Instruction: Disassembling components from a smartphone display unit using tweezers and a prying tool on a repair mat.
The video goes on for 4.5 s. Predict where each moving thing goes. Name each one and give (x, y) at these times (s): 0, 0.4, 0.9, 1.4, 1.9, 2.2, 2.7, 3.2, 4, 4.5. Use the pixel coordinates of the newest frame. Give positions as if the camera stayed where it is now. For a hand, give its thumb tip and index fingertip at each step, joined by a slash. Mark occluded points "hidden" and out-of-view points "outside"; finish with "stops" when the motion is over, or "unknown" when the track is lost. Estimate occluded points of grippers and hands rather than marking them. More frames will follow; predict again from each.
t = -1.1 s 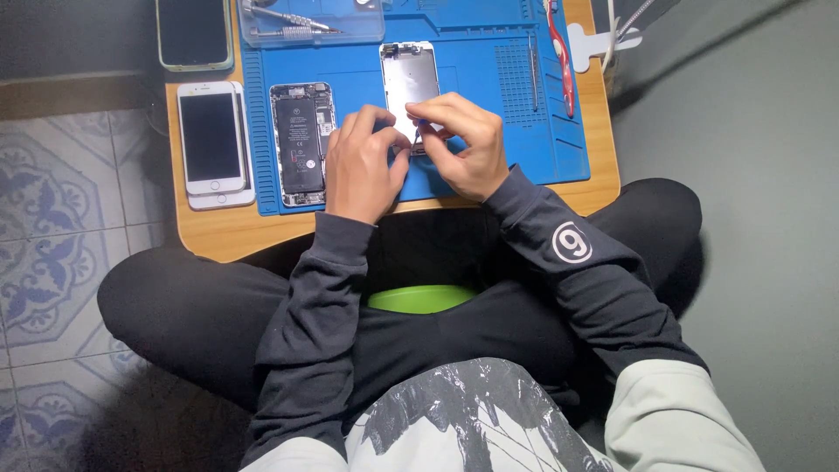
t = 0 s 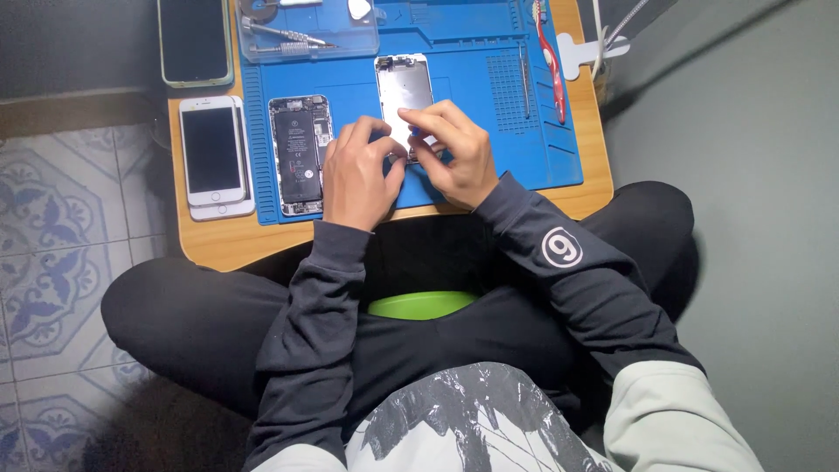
small blue-handled screwdriver: (416, 136) (416, 137) (416, 135) (436, 114) (440, 112) (440, 109) (461, 94) (443, 79) (287, 13) (287, 15)
left hand: (399, 160)/(399, 159) (398, 159)/(398, 158) (399, 159)/(398, 157) (408, 157)/(406, 150) (419, 153)/(418, 151) (415, 149)/(416, 152) (420, 156)/(424, 159) (428, 154)/(426, 157) (409, 137)/(411, 133) (412, 135)/(416, 135)
right hand: (413, 135)/(400, 110) (410, 136)/(400, 112) (412, 137)/(402, 106) (430, 121)/(435, 80) (432, 120)/(442, 79) (431, 117)/(443, 80) (452, 94)/(472, 68) (425, 77)/(447, 77) (298, 15)/(293, 11) (368, 22)/(363, 23)

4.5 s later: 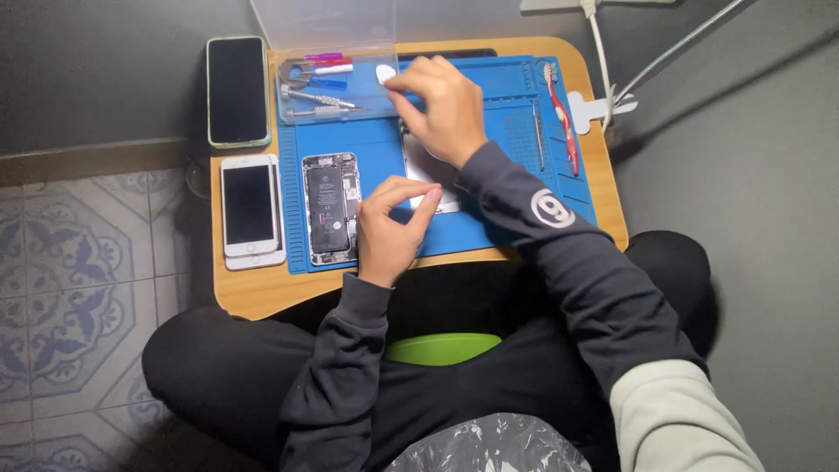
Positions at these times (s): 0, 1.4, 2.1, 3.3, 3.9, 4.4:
curved metal tweezers: (539, 135) (484, 154) (508, 126) (492, 145) stops
left hand: (435, 193)/(439, 192) (430, 170)/(431, 174) (441, 177)/(437, 183) (451, 184)/(446, 186) stops
right hand: (394, 91)/(390, 91) (491, 147)/(480, 141) (492, 137)/(500, 137) (473, 154)/(471, 159) stops

